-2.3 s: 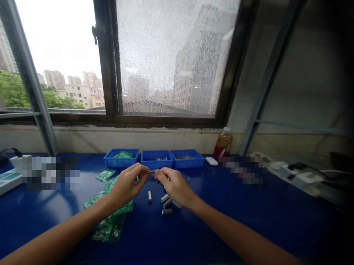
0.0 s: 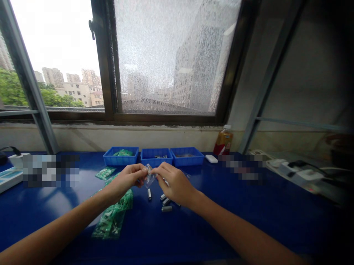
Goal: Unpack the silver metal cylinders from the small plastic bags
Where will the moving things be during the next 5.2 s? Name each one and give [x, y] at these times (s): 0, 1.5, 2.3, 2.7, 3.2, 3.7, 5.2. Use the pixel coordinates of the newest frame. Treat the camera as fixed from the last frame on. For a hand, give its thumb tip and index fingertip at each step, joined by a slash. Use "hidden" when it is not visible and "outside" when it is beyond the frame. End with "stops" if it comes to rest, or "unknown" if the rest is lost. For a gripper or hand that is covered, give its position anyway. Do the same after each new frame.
small clear plastic bag: [149, 176] [153, 175] [154, 172] [157, 166] [174, 154] hidden hidden
small clear plastic bag: hidden hidden hidden hidden [178, 182] [174, 180] [153, 171]
silver metal cylinder: [149, 194] [153, 175] hidden hidden hidden hidden hidden
left hand: [150, 170]/[147, 177] [150, 179]/[152, 171] [150, 174]/[151, 175] [151, 176]/[152, 183] [161, 215]/[168, 201] [156, 199]/[158, 195] [149, 172]/[150, 173]
right hand: [158, 176]/[151, 176] [155, 181]/[151, 168] [154, 177]/[152, 170] [159, 165]/[159, 168] [172, 153]/[173, 155] [170, 171]/[171, 173] [154, 172]/[158, 182]

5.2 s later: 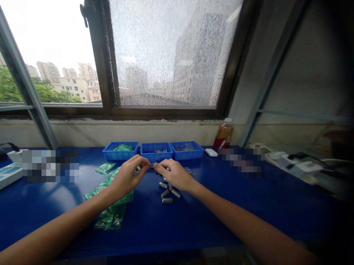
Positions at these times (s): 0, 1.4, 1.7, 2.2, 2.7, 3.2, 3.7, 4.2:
small clear plastic bag: [152, 165] [149, 168] [148, 170] [152, 163] [150, 162] [187, 142] hidden hidden
left hand: [148, 166]/[149, 167] [141, 153]/[151, 174] [150, 162]/[146, 172] [153, 171]/[154, 169] [149, 162]/[147, 170] [154, 177]/[156, 177] unknown
right hand: [154, 166]/[158, 175] [156, 170]/[152, 173] [155, 173]/[150, 169] [156, 162]/[156, 172] [154, 169]/[157, 162] [188, 140]/[187, 139] [177, 178]/[170, 176] [173, 169]/[169, 169]

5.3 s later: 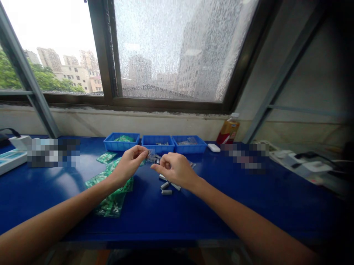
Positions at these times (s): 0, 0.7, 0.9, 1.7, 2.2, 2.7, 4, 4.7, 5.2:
small clear plastic bag: [190, 165] [190, 165] [190, 165] [190, 165] [190, 165] [190, 165] [190, 165] [177, 161] [169, 158]
green bag of metal parts: [109, 206] [109, 206] [109, 206] [109, 206] [109, 206] [109, 206] [109, 206] [109, 206] [138, 183]
left hand: [149, 151]/[148, 154] [149, 159]/[154, 165] [149, 163]/[155, 167] [148, 150]/[145, 154] [151, 156]/[149, 160] [150, 153]/[155, 159] [163, 171]/[166, 168] [159, 184]/[163, 176] [156, 191]/[163, 175]
right hand: [157, 164]/[162, 168] [157, 158]/[159, 159] [156, 160]/[162, 162] [157, 166]/[161, 168] [157, 155]/[160, 167] [164, 157]/[159, 160] [193, 137]/[186, 129] [176, 171]/[168, 157] [168, 156]/[167, 156]

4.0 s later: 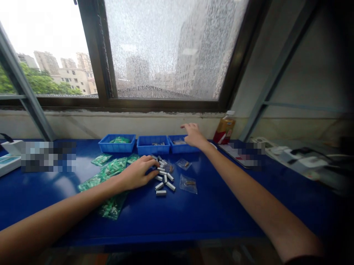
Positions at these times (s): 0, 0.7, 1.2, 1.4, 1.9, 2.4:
small clear plastic bag: [184, 164] [171, 161] [163, 159] [160, 152] [156, 154] [152, 157]
green bag of metal parts: [112, 208] [112, 208] [135, 183] [142, 175] stops
left hand: [157, 171]/[160, 168] [151, 185]/[157, 177] [149, 193]/[156, 176] [152, 156]/[157, 162] [151, 157]/[153, 158] [151, 153]/[155, 163]
right hand: [188, 137]/[181, 128] [171, 171]/[163, 157] [162, 156]/[161, 156] [169, 150]/[162, 152] [160, 155]/[157, 161] [160, 159]/[152, 158]

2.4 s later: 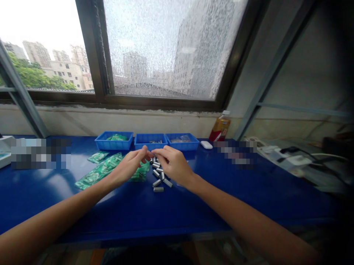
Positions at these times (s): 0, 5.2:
small clear plastic bag: [150, 154] [167, 148]
left hand: [149, 150]/[153, 160] [110, 149]/[119, 159]
right hand: [158, 156]/[151, 155] [170, 145]/[170, 146]

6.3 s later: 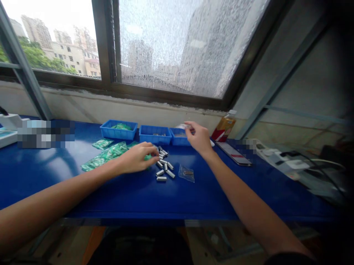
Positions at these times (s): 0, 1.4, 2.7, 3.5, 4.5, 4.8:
small clear plastic bag: [187, 174] [157, 144] [188, 131] hidden hidden hidden
small green plastic bag: hidden hidden hidden hidden [139, 126] [151, 128]
left hand: [159, 159]/[158, 158] [155, 145]/[156, 145] unknown
right hand: [186, 130]/[183, 124] [161, 144]/[159, 151] [189, 126]/[190, 125] [162, 155]/[160, 153] unknown

